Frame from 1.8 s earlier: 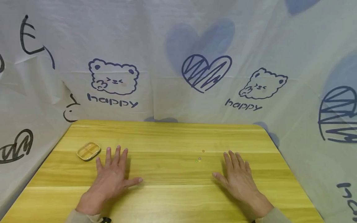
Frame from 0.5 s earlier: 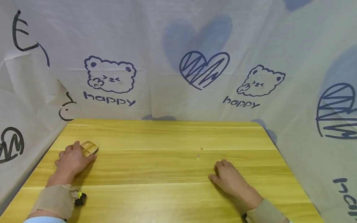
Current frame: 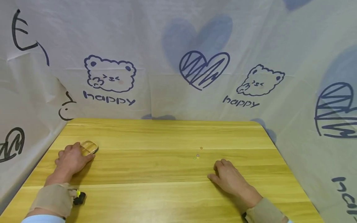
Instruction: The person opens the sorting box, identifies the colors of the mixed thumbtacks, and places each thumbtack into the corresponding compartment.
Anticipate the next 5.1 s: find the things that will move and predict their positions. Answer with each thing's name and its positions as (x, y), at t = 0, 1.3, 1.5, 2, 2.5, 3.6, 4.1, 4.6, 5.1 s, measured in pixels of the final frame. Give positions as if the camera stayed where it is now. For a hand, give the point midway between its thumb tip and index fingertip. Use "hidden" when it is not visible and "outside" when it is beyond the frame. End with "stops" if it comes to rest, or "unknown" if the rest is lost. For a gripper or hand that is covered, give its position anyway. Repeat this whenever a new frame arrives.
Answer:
yellow sorting box with clear hinged lid: (87, 148) (120, 152) (128, 153) (152, 157) (169, 163) (174, 164) stops
left hand: (91, 147) (122, 149) (129, 150) (152, 154) (168, 159) (171, 162) stops
right hand: (209, 169) (208, 170) (208, 170) (207, 167) (193, 163) (174, 161) (175, 162) stops

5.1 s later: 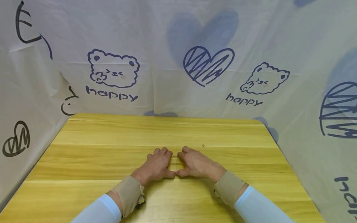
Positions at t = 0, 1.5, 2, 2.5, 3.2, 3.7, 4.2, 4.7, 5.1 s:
right hand: (177, 163) (181, 150) (184, 146) (184, 146) (209, 139) (205, 141) (204, 142) (202, 143) (202, 143)

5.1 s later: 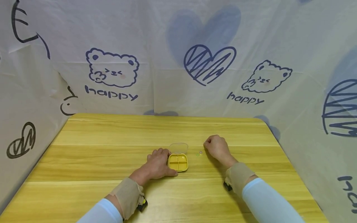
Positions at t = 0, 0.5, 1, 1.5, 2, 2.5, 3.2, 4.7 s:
red thumbtack: (204, 144) (204, 144) (207, 144) (207, 145) (206, 146) (204, 147) (204, 147) (180, 151)
right hand: (202, 143) (203, 143) (205, 141) (205, 142) (205, 144) (203, 145) (202, 146) (181, 149)

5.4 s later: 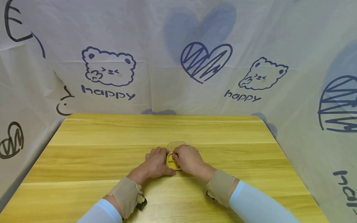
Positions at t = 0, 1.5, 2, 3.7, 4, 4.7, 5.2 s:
purple thumbtack: (199, 151) (199, 151) (199, 151) (200, 150) (202, 148) (208, 140) (206, 141)
right hand: (172, 154) (191, 140) (201, 145) (199, 147) (201, 145) (206, 138) (204, 140)

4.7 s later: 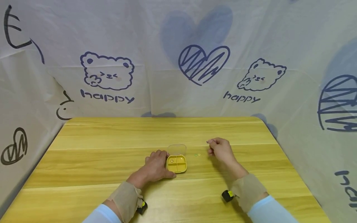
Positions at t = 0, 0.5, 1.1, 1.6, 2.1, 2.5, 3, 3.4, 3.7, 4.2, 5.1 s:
purple thumbtack: (208, 142) (205, 143) (203, 145) (201, 145) (201, 146) (201, 146) (201, 146) (192, 150) (188, 153) (182, 156) (179, 159)
right hand: (206, 140) (203, 142) (201, 144) (199, 144) (199, 145) (199, 145) (198, 145) (191, 148) (187, 150) (182, 155) (179, 156)

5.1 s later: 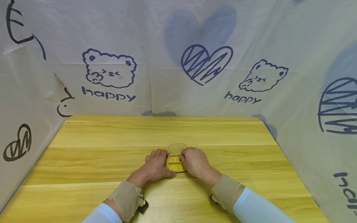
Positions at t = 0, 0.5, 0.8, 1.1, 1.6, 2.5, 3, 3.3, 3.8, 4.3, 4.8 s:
yellow thumbtack: hidden hidden (199, 154) (199, 154) (200, 154) (200, 153) (203, 148) (203, 146) (204, 143) (206, 141) (210, 142)
right hand: (180, 155) (186, 151) (197, 144) (201, 149) (199, 151) (200, 152) (201, 145) (202, 144) (202, 142) (205, 140) (208, 142)

